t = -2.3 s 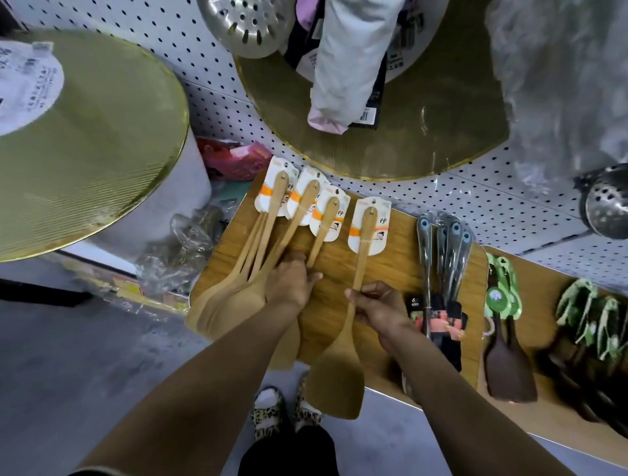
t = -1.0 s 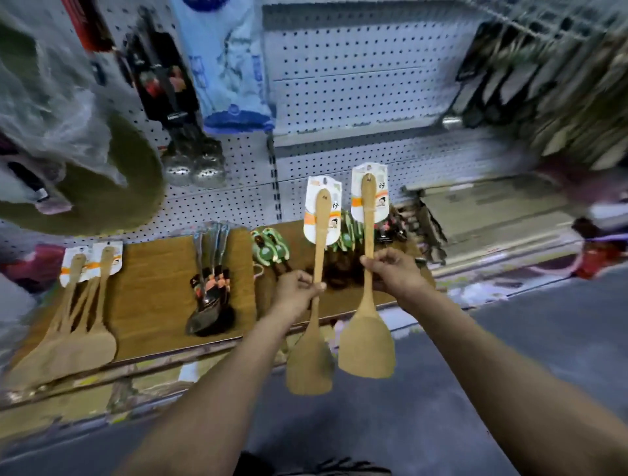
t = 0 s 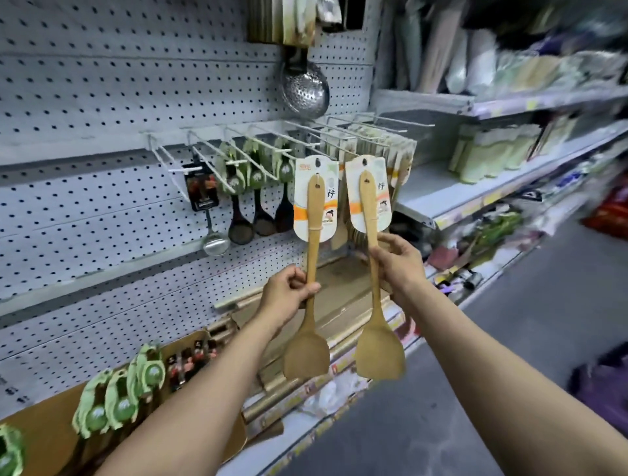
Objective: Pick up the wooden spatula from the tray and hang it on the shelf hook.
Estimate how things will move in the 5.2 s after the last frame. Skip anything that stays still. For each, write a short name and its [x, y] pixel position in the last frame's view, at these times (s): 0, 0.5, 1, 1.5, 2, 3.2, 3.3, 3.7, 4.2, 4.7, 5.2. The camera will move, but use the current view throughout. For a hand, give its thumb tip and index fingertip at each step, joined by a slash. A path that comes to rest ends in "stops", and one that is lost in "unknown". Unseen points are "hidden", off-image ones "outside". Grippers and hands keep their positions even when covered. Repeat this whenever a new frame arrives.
wooden spatula with card label: [375, 270] [415, 239] [413, 220] [385, 208] [369, 201] hidden hidden hidden hidden hidden hidden
wooden spatula with card label: [311, 271] [381, 241] [390, 233] [375, 221] [369, 220] [395, 217] [393, 215] [376, 204] [362, 196] [361, 198] [363, 191]
left hand: [317, 287]/[306, 286] [381, 250]/[376, 251] [390, 242]/[386, 244] [377, 230]/[371, 233] [372, 231]/[367, 233] [390, 229]/[386, 231] [388, 227]/[386, 228] [373, 218]/[371, 218] [361, 214]/[359, 212] [359, 215]/[356, 213] [364, 220]/[348, 208]
right hand: [370, 249]/[371, 241] [408, 208]/[405, 220] [403, 191]/[403, 199] [377, 185]/[375, 192] [365, 183]/[363, 188] [388, 164]/[389, 166] [385, 160]/[387, 163] [369, 154]/[369, 157] [359, 152]/[356, 153] [362, 156]/[359, 160] [372, 196]/[365, 189]

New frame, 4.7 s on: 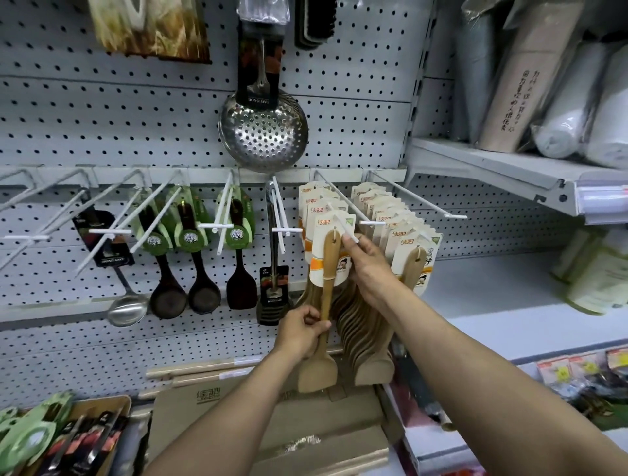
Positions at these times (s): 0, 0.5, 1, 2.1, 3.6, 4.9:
left hand: [329, 324]/[323, 321] [267, 366]/[253, 332] outside unknown
right hand: [342, 237]/[336, 242] [304, 322]/[312, 299] outside unknown

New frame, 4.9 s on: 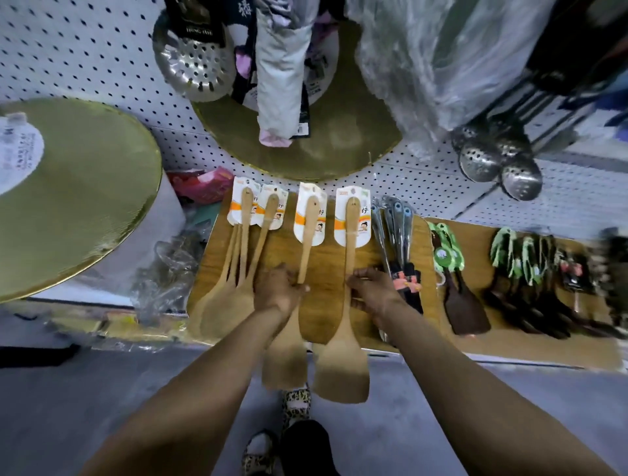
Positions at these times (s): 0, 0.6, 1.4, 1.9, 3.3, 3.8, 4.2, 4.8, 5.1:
wooden spatula with card label: [347, 294] [519, 386] outside outside outside outside outside hidden hidden
wooden spatula with card label: [299, 288] [458, 371] outside outside outside outside outside outside outside
left hand: [310, 286]/[300, 281] [468, 369]/[458, 366] outside outside outside outside outside outside outside
right hand: [347, 279]/[349, 275] [533, 372]/[546, 380] outside outside outside outside outside outside outside

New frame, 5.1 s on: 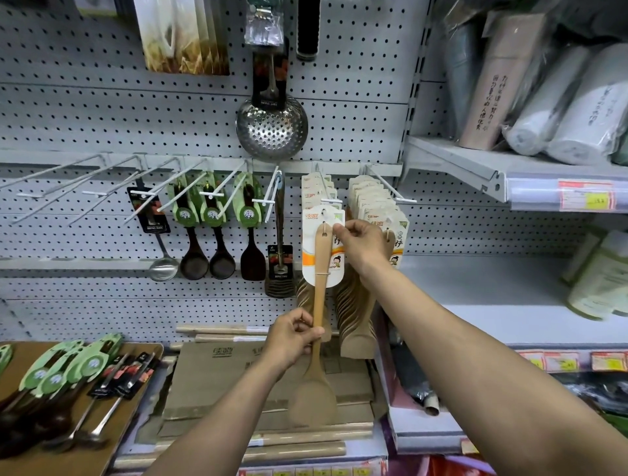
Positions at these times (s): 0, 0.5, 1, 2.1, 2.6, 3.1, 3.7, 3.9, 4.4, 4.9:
wooden spatula with card label: [318, 317] [317, 298] [318, 287] [311, 294] [311, 294] hidden hidden hidden hidden hidden
left hand: [322, 330]/[315, 328] [321, 316]/[314, 314] [323, 308]/[317, 306] [264, 346]/[259, 302] outside unknown
right hand: [336, 223]/[335, 234] [334, 218]/[332, 225] [336, 220]/[332, 224] [313, 310]/[314, 277] outside/[40, 400] unknown

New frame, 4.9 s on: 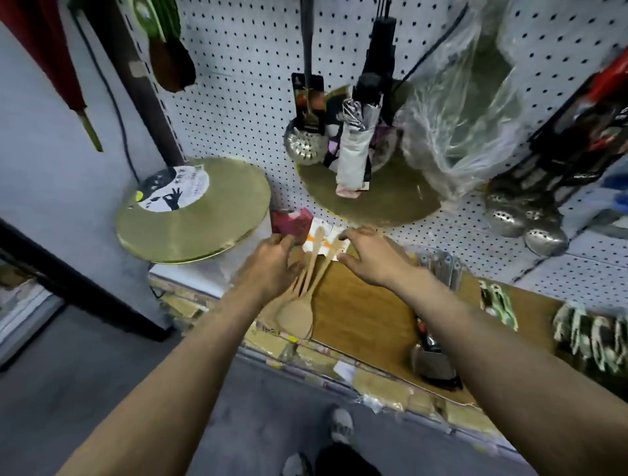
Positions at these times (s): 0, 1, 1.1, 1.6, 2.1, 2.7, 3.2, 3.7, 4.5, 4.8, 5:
wooden spatula with card label: [314, 285] [321, 284] [327, 287] [348, 313] [349, 321] [470, 382] outside hidden hidden outside outside
wooden spatula with card label: [307, 278] [307, 278] [307, 278] [315, 277] [314, 297] [415, 368] outside outside outside outside outside
left hand: [304, 260]/[297, 242] [304, 280]/[297, 273] [306, 277]/[300, 274] [319, 274]/[312, 272] [322, 293]/[315, 293] [421, 367]/[413, 366] outside outside outside outside outside
right hand: [338, 255]/[340, 238] [322, 269]/[321, 270] [327, 272]/[326, 274] [347, 294]/[347, 295] [349, 299]/[351, 301] [473, 362]/[471, 360] outside unknown

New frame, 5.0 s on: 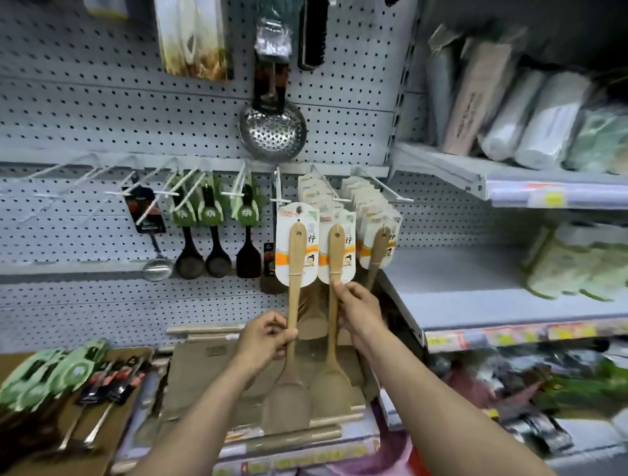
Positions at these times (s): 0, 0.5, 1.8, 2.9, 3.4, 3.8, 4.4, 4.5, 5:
wooden spatula with card label: [292, 319] [294, 310] [323, 321] [319, 277] [311, 280] [311, 280] hidden hidden hidden
left hand: [296, 333]/[288, 334] [298, 324]/[292, 324] [327, 331]/[320, 329] [316, 297]/[308, 286] [178, 314]/[169, 279] outside unknown
right hand: [334, 279]/[330, 294] [327, 278]/[323, 287] [329, 231]/[338, 231] [324, 254]/[332, 255] [232, 287]/[234, 252] outside unknown

